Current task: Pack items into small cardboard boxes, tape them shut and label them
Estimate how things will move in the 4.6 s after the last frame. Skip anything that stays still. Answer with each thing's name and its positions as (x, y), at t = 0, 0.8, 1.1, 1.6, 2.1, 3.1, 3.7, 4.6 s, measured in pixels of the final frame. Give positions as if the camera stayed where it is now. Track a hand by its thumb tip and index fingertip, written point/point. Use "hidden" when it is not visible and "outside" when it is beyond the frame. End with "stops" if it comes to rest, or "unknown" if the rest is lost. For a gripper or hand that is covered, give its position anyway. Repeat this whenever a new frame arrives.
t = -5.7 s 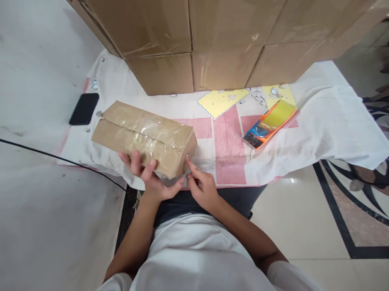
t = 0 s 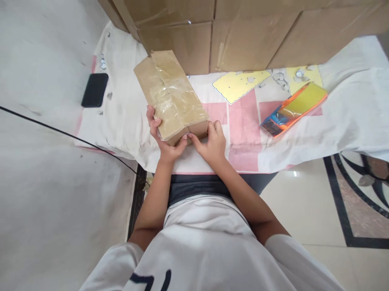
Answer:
taped small cardboard box: (171, 98) (177, 98) (177, 95) (171, 104) (216, 127) (383, 52) stops
right hand: (189, 136)/(202, 125) (187, 129)/(203, 126) (187, 132)/(203, 127) (186, 142)/(201, 130) (215, 182)/(248, 162) (353, 123)/outside (195, 100)/(197, 103) (117, 41)/(120, 25)

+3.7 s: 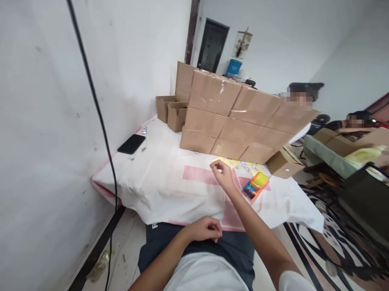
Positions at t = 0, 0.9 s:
left hand: (226, 239)/(220, 237) (161, 112)/(155, 108)
right hand: (212, 166)/(211, 167) (160, 123)/(164, 118)

